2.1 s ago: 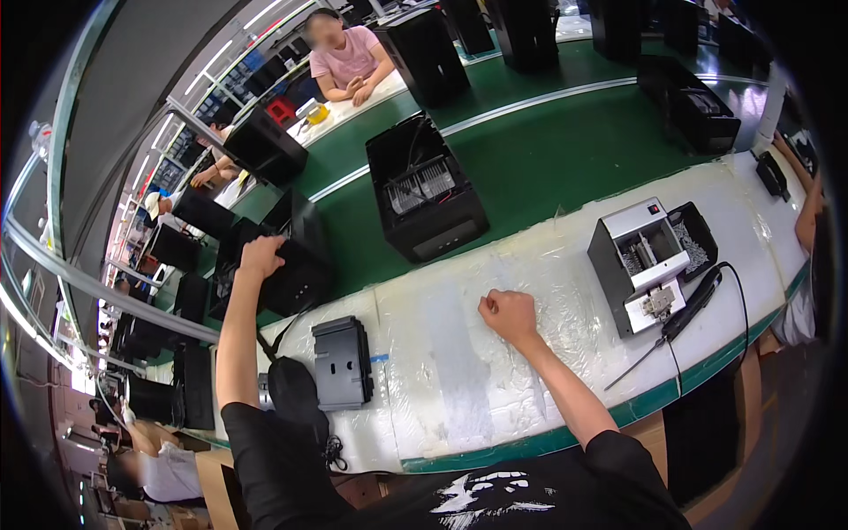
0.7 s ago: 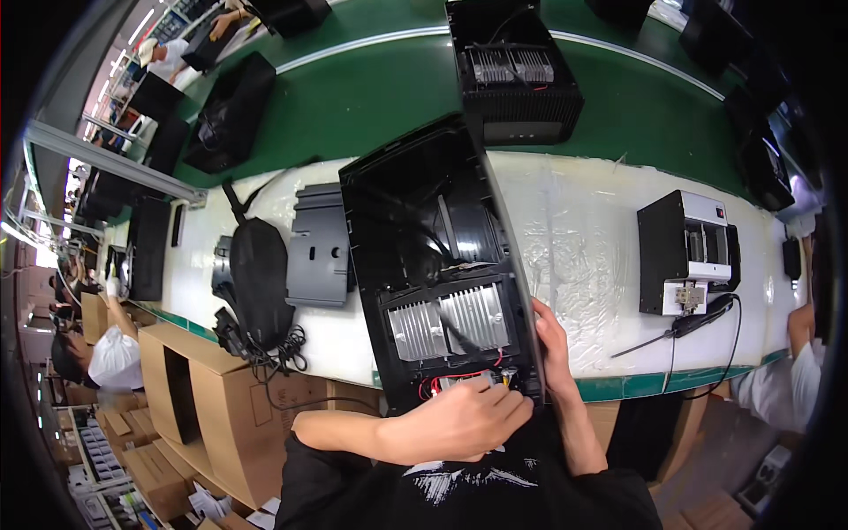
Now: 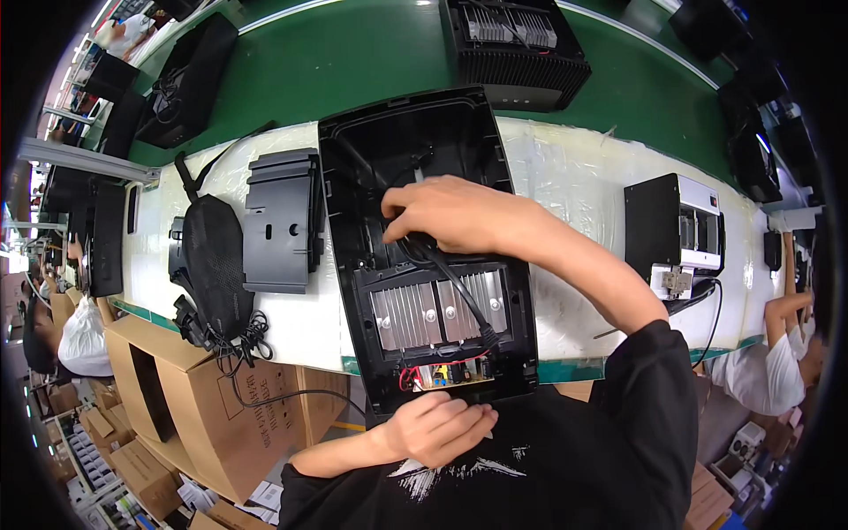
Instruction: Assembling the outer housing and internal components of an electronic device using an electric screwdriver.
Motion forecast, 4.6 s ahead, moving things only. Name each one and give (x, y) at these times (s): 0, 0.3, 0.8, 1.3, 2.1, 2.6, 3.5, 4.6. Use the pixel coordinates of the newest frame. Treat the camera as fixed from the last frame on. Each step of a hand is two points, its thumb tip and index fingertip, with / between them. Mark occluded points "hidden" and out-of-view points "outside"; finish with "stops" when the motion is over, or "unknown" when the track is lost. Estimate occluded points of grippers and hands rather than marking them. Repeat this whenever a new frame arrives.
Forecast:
black device housing with heat sinks: (427, 252) (417, 236) (417, 232) (421, 230) (420, 230) (428, 232) (480, 238) (495, 239)
bundled black power cord: (419, 246) (408, 208) (683, 356) (562, 343) (559, 353) (550, 344) (622, 326) (622, 326)
black plastic divider panel: (280, 224) (280, 224) (280, 224) (280, 224) (280, 224) (280, 224) (280, 224) (464, 303)
left hand: (476, 419)/(493, 413) (440, 345)/(421, 288) (517, 351)/(524, 328) (492, 367)/(509, 334) (470, 374)/(476, 360) (469, 363)/(483, 355) (406, 316)/(392, 270) (432, 384)/(510, 256)
right hand: (435, 223)/(391, 227) (429, 191)/(384, 176) (716, 296)/(727, 368) (529, 371)/(554, 325) (523, 376)/(554, 377) (523, 364)/(553, 369) (571, 341)/(564, 311) (541, 314)/(649, 191)

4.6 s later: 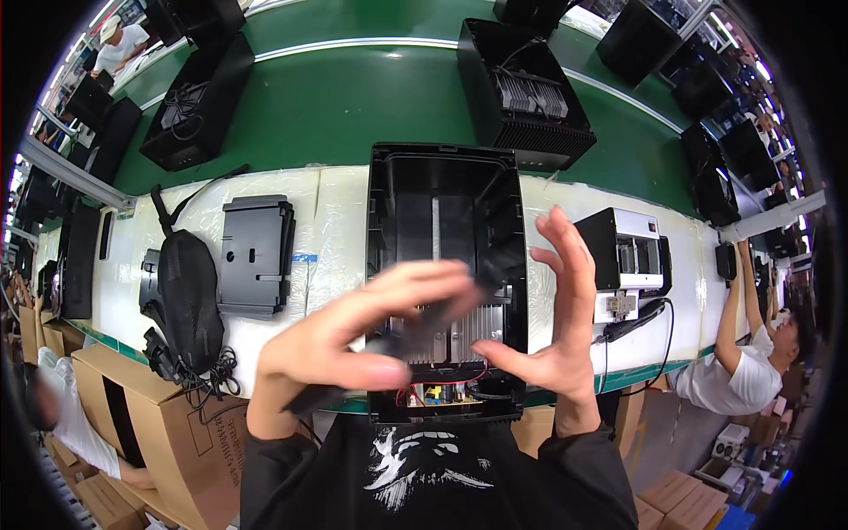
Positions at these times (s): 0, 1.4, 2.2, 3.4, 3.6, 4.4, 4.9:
black plastic divider panel: (417, 325) (450, 255) (441, 271) (444, 268) (447, 268) (461, 267) (471, 268)
left hand: (394, 390)/(454, 287) (357, 258)/(367, 235) (357, 266)/(359, 251) (355, 268)/(356, 246) (355, 271)/(355, 243) (427, 283)/(451, 265) (439, 282)/(450, 268)
right hand: (485, 336)/(567, 224) (491, 273)/(536, 227) (492, 277)/(520, 261) (489, 280)/(516, 265) (489, 279)/(514, 252) (486, 277)/(497, 262) (639, 303)/(645, 322)

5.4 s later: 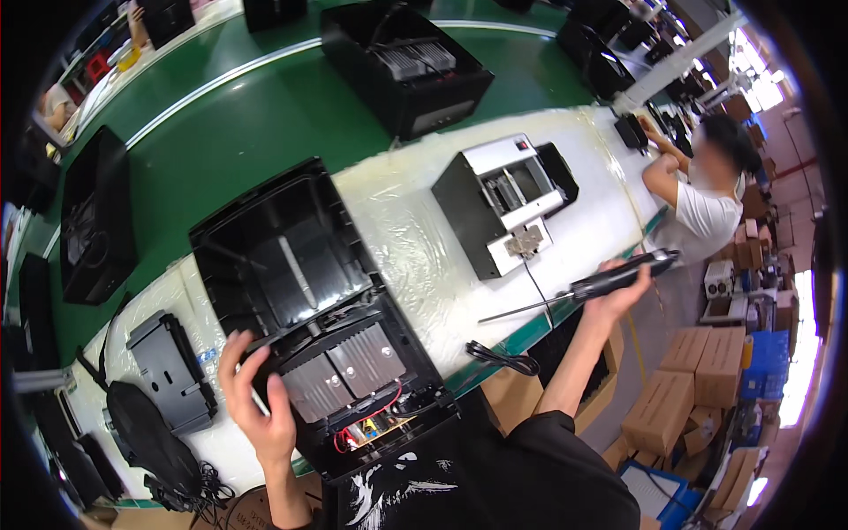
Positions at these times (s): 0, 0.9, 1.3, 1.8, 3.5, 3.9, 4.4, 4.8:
black device housing with heat sinks: (319, 315) (324, 299) (331, 292) (338, 297) (340, 301) stops
black electric screwdriver: (620, 276) (682, 298) (632, 145) (617, 137) (595, 394) (591, 400) (577, 430) (578, 410)
left hand: (274, 380)/(261, 350) (293, 405)/(240, 347) (299, 389)/(246, 330) stops
right hand: (643, 268)/(635, 249) (711, 350)/(724, 264) (663, 130)/(640, 89) (640, 108)/(615, 97) (638, 485)/(641, 320) (610, 504)/(645, 339) (588, 523)/(633, 390) (595, 500)/(613, 381)

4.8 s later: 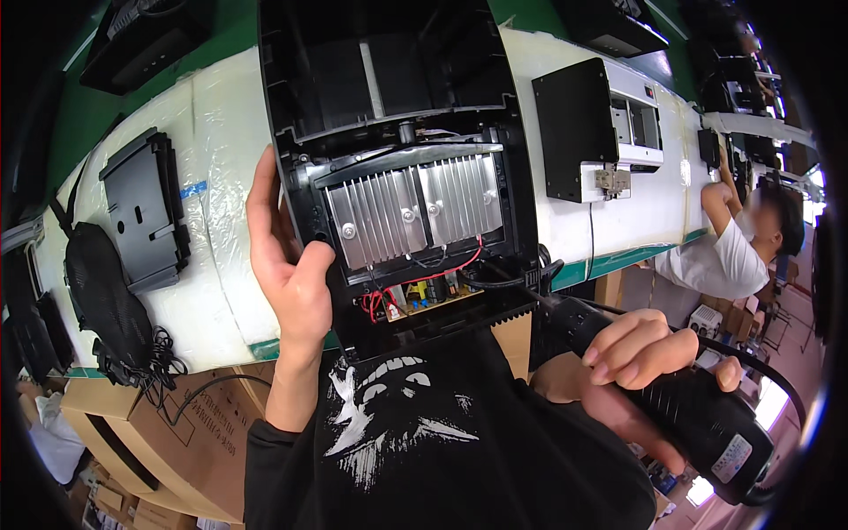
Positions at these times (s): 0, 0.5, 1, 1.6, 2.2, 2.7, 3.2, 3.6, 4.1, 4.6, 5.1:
black electric screwdriver: (656, 384) (650, 380) (686, 412) (733, 327) (758, 168) (782, 260) (720, 359) (546, 485) (503, 469) (493, 459) (477, 475)
left hand: (319, 243)/(273, 150) (320, 243)/(273, 149) (320, 245)/(275, 150) (315, 252)/(270, 158) (315, 252)/(262, 156) (339, 250)/(286, 146) (348, 242)/(298, 149) (350, 241)/(306, 154) (353, 241)/(301, 150) stops
right hand: (656, 490)/(738, 367) (642, 489)/(729, 363) (688, 485)/(747, 425) (737, 401)/(754, 312) (804, 196)/(770, 125) unknown

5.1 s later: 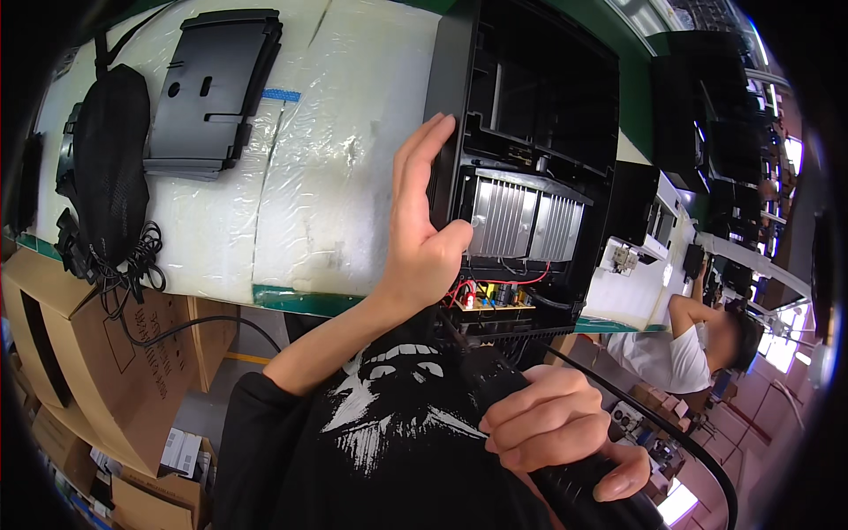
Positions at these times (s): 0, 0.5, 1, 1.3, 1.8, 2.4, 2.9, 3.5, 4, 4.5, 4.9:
black device housing with heat sinks: (525, 172) (525, 168) (490, 187) (482, 187) (503, 195) (532, 194) (506, 198) (481, 193) (471, 195) (474, 197) (490, 197)
bundled black power cord: hidden hidden (455, 324) (384, 292) (365, 235) (337, 141) (327, 118) stops
black electric screwdriver: (550, 444) (609, 435) (673, 417) (675, 395) (730, 306) (742, 335) (729, 399) (714, 338) (698, 284) (694, 280) (687, 300)
left hand: (451, 219)/(449, 124) (438, 213)/(446, 109) (384, 98)/(492, 68) (469, 63)/(529, 99) (578, 140)/(582, 174) (461, 282)/(484, 193) (406, 288)/(444, 195) (394, 295)/(410, 198) (383, 302)/(401, 218) (385, 304)/(404, 222) (397, 302)/(415, 225)
right hand: (621, 476)/(513, 456) (645, 491)/(683, 452) (671, 470)/(707, 427) (676, 440)/(705, 398) (753, 341)/(756, 286) (777, 379)/(774, 321) (741, 463)/(759, 433) (737, 398)/(739, 369) (730, 340)/(746, 301) (748, 353)/(762, 269) (720, 385)/(749, 299)

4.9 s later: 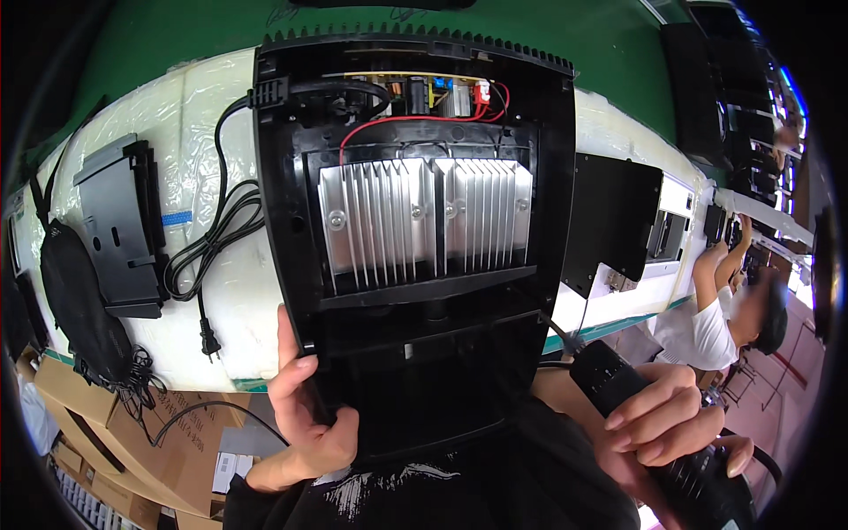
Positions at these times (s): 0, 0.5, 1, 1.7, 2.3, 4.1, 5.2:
black device housing with heat sinks: (417, 272) (414, 276) (414, 281) (417, 273) (419, 298) (384, 315) (399, 320)
black electric screwdriver: (656, 431) (679, 436) (708, 462) (730, 384) (748, 395) outside outside
left hand: (335, 406)/(313, 362) (338, 401)/(306, 343) (332, 395)/(293, 326) (329, 395)/(289, 321) (337, 391)/(296, 321) (347, 399)/(301, 339) (357, 388)/(308, 327)
right hand: outside/(731, 461) (683, 514)/(761, 417) (690, 527)/(731, 474) (744, 428)/(764, 363) (773, 442)/(787, 369) outside unknown

